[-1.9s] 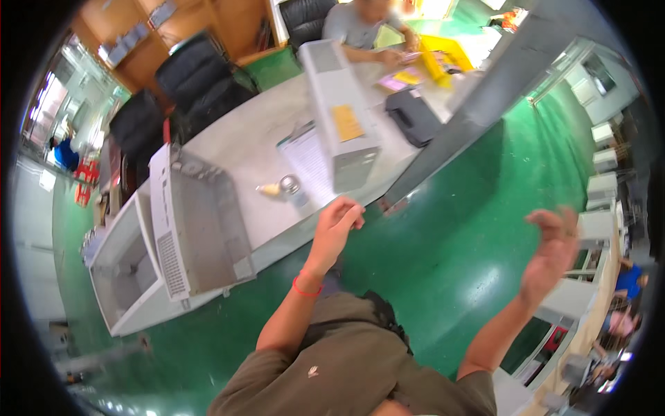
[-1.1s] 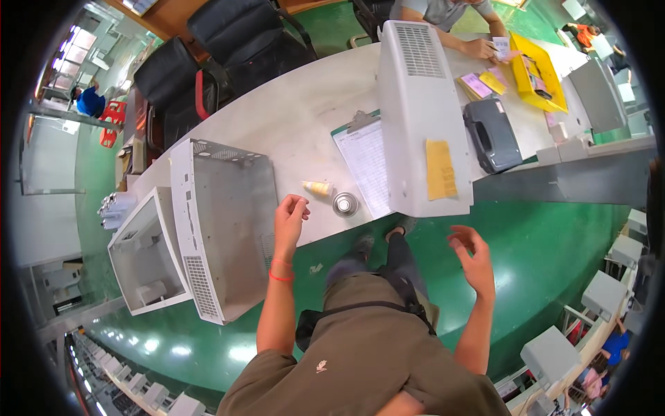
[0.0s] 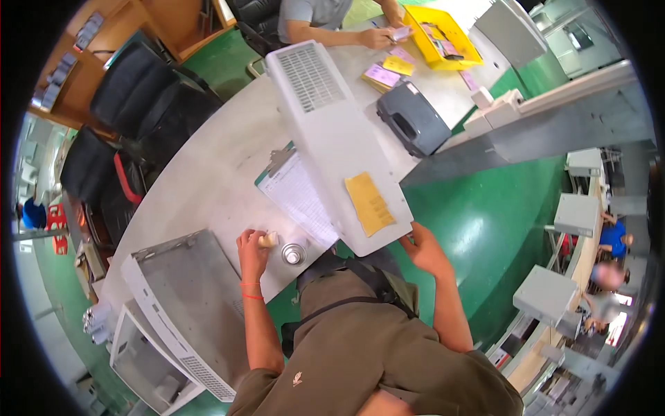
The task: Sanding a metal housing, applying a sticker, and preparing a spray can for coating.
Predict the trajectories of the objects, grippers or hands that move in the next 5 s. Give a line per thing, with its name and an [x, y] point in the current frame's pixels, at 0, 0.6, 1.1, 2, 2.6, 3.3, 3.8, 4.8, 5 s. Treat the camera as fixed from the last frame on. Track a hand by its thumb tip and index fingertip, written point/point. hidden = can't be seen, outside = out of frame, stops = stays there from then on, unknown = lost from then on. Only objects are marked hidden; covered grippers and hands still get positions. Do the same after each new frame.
yellow-backed sandpaper piece: [369, 204] [367, 206] [410, 196] [414, 225] [410, 208] [383, 211] [375, 210] stops
left hand: [263, 248]/[263, 232] [254, 207]/[247, 190] [341, 231]/[345, 203] [391, 218]/[402, 194] [390, 201]/[381, 158] [375, 104]/[373, 94] [386, 109]/[383, 93] [385, 107]/[379, 89] [384, 106]/[378, 88]
right hand: [406, 235]/[402, 224] [363, 216]/[369, 188] [418, 203]/[420, 183] [418, 205]/[393, 200] [411, 209]/[411, 202] [385, 226]/[376, 206] [384, 229]/[370, 206] stops

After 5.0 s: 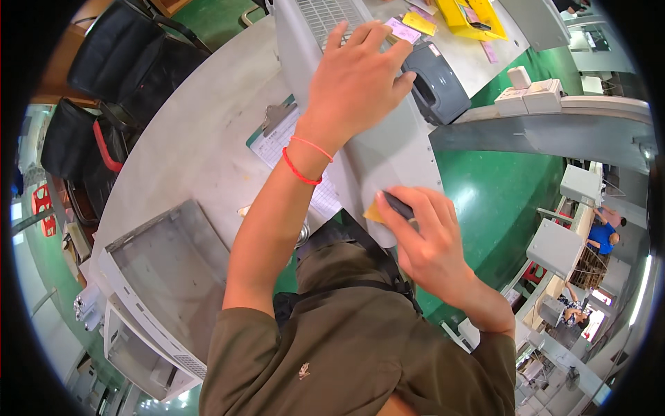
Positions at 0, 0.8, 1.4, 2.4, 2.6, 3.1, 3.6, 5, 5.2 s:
yellow-backed sandpaper piece: [386, 207] [390, 211] [389, 202] [392, 206] [385, 202] [381, 196] stops
right hand: [400, 227]/[382, 197] [400, 228]/[386, 196] [394, 217]/[389, 195] [398, 221]/[389, 196] [395, 219]/[387, 194] [396, 215]/[386, 190] [398, 216]/[386, 191] [395, 211]/[387, 190] [395, 211]/[386, 191]

